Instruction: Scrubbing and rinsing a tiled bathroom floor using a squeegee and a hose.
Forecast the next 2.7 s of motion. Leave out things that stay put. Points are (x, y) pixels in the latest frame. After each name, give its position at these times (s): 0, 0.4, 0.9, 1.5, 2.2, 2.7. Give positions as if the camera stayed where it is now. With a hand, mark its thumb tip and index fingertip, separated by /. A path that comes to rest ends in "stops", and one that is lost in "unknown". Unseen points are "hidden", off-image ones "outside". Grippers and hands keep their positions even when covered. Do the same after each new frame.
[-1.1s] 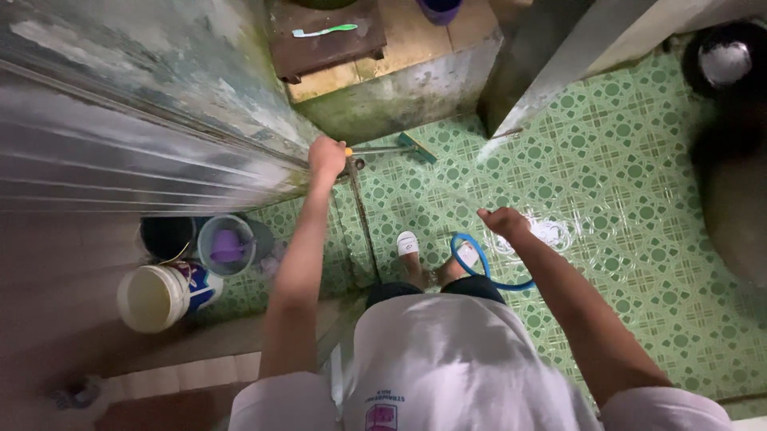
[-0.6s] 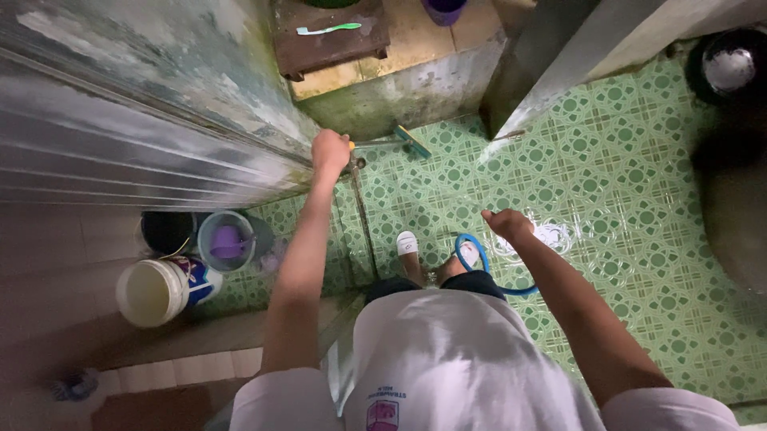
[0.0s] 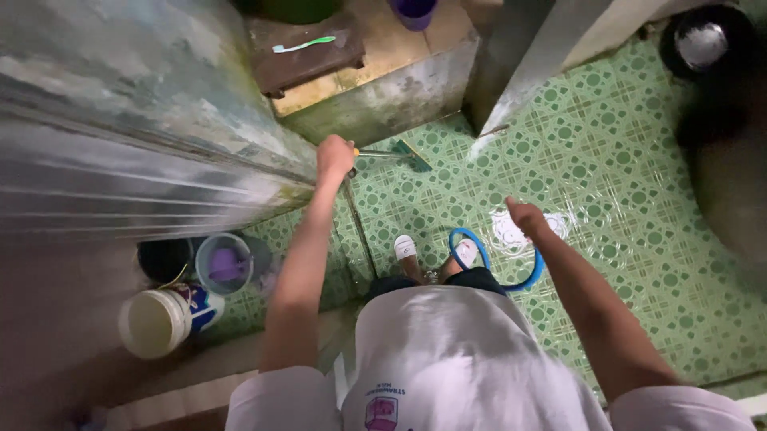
long-handled green floor squeegee: (401, 154) (436, 155) (513, 140) (574, 123) (622, 113) (691, 137)
blue water hose: (503, 287) (508, 282) (521, 275) (521, 232) (520, 210) (527, 235)
left hand: (354, 141)/(346, 149) (402, 127)/(391, 131) (478, 109)/(467, 112) (570, 74)/(560, 76) (658, 74)/(647, 73) (732, 86)/(723, 84)
right hand: (507, 195)/(514, 219) (563, 202)/(554, 231) (607, 223)/(589, 247) (620, 208)/(591, 222) (625, 230)/(594, 229) (639, 245)/(605, 247)

